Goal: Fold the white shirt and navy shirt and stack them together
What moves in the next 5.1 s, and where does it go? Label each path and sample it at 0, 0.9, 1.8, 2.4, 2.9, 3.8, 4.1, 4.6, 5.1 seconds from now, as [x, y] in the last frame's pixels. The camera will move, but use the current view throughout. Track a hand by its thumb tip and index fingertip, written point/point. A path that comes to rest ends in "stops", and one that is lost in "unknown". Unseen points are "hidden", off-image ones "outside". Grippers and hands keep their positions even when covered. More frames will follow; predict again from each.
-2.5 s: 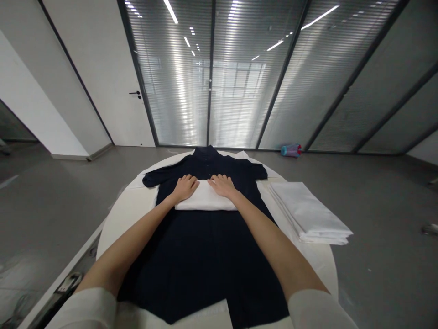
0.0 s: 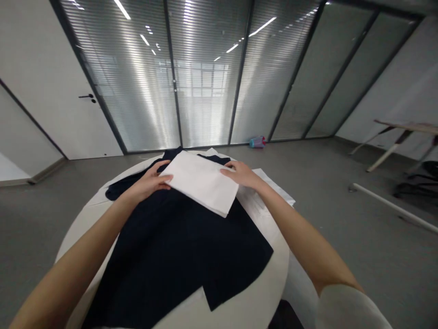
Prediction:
folded white shirt: [202, 182] [266, 185] [257, 187] [264, 187] stops
left hand: [174, 177]/[172, 162] [248, 163]/[245, 162] [194, 200]/[197, 190] [158, 215]/[158, 202] [112, 188]/[108, 190] [114, 185]/[110, 182] [116, 184]/[114, 182] [108, 177]/[102, 175] [143, 191]/[144, 194]
right hand: [220, 170]/[222, 169] [278, 182]/[277, 179] [255, 175]/[256, 169] [199, 199]/[197, 191] [199, 199]/[198, 191] [199, 199]/[197, 191] [199, 200]/[198, 191] [199, 200]/[198, 191] [215, 160]/[215, 159]

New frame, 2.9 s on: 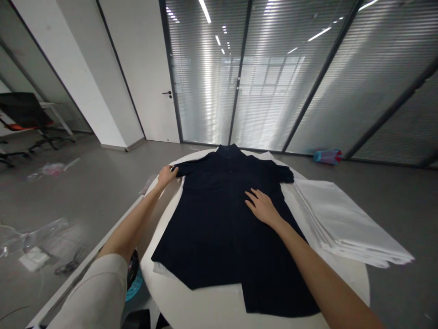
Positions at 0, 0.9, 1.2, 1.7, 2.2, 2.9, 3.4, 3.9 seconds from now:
left hand: [177, 168]/[174, 168] [178, 166]/[176, 162] [180, 165]/[178, 163] [177, 158]/[173, 156] [200, 177]/[199, 180] stops
right hand: [246, 201]/[246, 192] [247, 201]/[245, 192] [246, 201]/[246, 193] [247, 202]/[246, 192] [273, 166]/[272, 165] [285, 169]/[283, 166] [271, 172]/[276, 170] [281, 165]/[281, 167]

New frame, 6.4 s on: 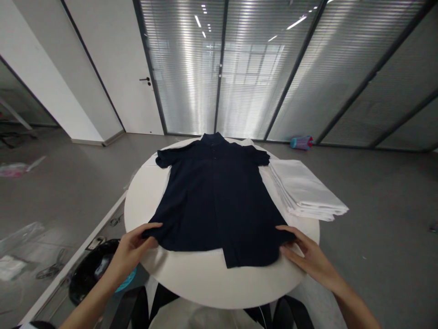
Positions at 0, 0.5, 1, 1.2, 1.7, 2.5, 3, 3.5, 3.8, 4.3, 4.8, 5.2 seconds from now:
left hand: [159, 235]/[159, 225] [159, 240]/[160, 228] [153, 244]/[151, 232] [151, 245]/[151, 229] [148, 237]/[148, 233] [199, 232]/[207, 213] [164, 154]/[160, 157] [187, 147]/[185, 144] [206, 165]/[207, 163] [181, 169]/[188, 166] [175, 167]/[178, 161] [175, 165]/[178, 161]
right hand: [282, 244]/[277, 227] [289, 236]/[291, 228] [299, 245]/[298, 239] [301, 247]/[298, 240] [297, 240]/[290, 237] [259, 245]/[257, 220] [260, 244]/[258, 220] [260, 243]/[259, 220] [260, 244]/[259, 220] [260, 243]/[260, 219] [234, 189]/[231, 183] [192, 141]/[192, 141]

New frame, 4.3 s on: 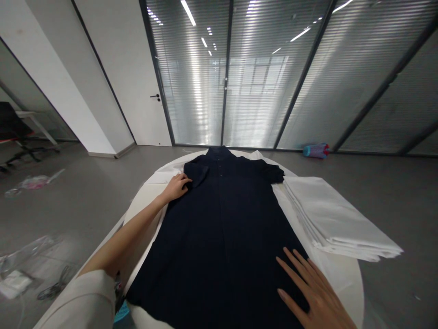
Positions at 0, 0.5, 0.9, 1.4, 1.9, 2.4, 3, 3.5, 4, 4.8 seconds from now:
navy short-sleeved shirt: [221, 226] [218, 224] [212, 220] [213, 220] [213, 220] [217, 221] [217, 219] [217, 222] stops
left hand: [184, 186]/[192, 182] [178, 184]/[182, 178] [178, 182]/[181, 178] [175, 181]/[181, 178] [174, 183]/[180, 181] [179, 181]/[181, 181] [196, 189]/[198, 183] [199, 192]/[198, 180] [199, 193]/[200, 182] [208, 161]/[207, 160]
right hand: [279, 290]/[277, 256] [243, 219]/[239, 210] [196, 157]/[197, 156] [196, 161]/[194, 160] [198, 156]/[196, 154] [180, 168]/[180, 166] [248, 166]/[249, 162] [264, 174]/[267, 172] [241, 175]/[238, 174] [241, 176]/[241, 178]

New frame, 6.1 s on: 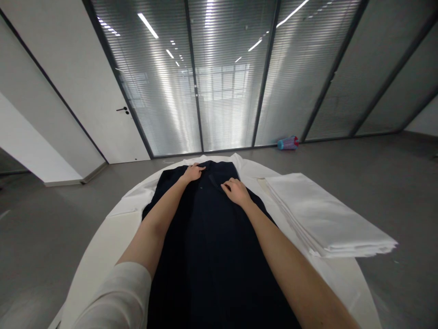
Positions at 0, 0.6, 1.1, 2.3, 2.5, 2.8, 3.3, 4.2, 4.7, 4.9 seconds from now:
navy short-sleeved shirt: [205, 245] [203, 243] [202, 242] [206, 256] [203, 253] [200, 253] [190, 257] [181, 258] [177, 258] [175, 258]
left hand: [200, 172]/[206, 168] [210, 172]/[210, 168] [215, 176]/[211, 169] outside outside/[330, 326] outside outside outside outside outside/[224, 326]
right hand: [222, 185]/[224, 188] [223, 186]/[223, 187] [223, 188]/[223, 187] [241, 168]/[238, 170] [243, 172]/[242, 175] [241, 182]/[244, 179] unknown

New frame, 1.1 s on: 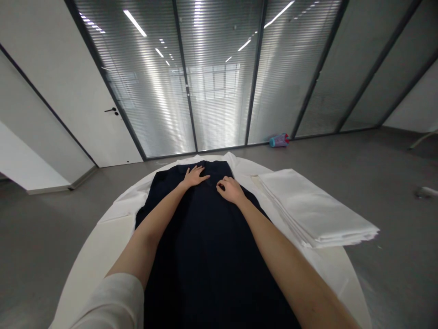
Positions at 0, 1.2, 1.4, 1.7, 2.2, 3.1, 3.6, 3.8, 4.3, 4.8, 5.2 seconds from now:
navy short-sleeved shirt: [198, 242] [202, 256] [199, 253] [196, 253] [186, 258] [177, 260] [173, 260] [171, 261] [170, 272] [180, 263] [180, 255]
left hand: [210, 176]/[205, 168] [316, 321]/[344, 321] [309, 318]/[322, 313] [270, 327]/[281, 322] outside outside outside outside/[222, 324] [158, 237]/[168, 245] [156, 186]/[151, 182] [157, 183]/[155, 181]
right hand: [218, 186]/[218, 186] [234, 166]/[231, 168] [236, 170]/[236, 173] [235, 180]/[238, 177] unknown

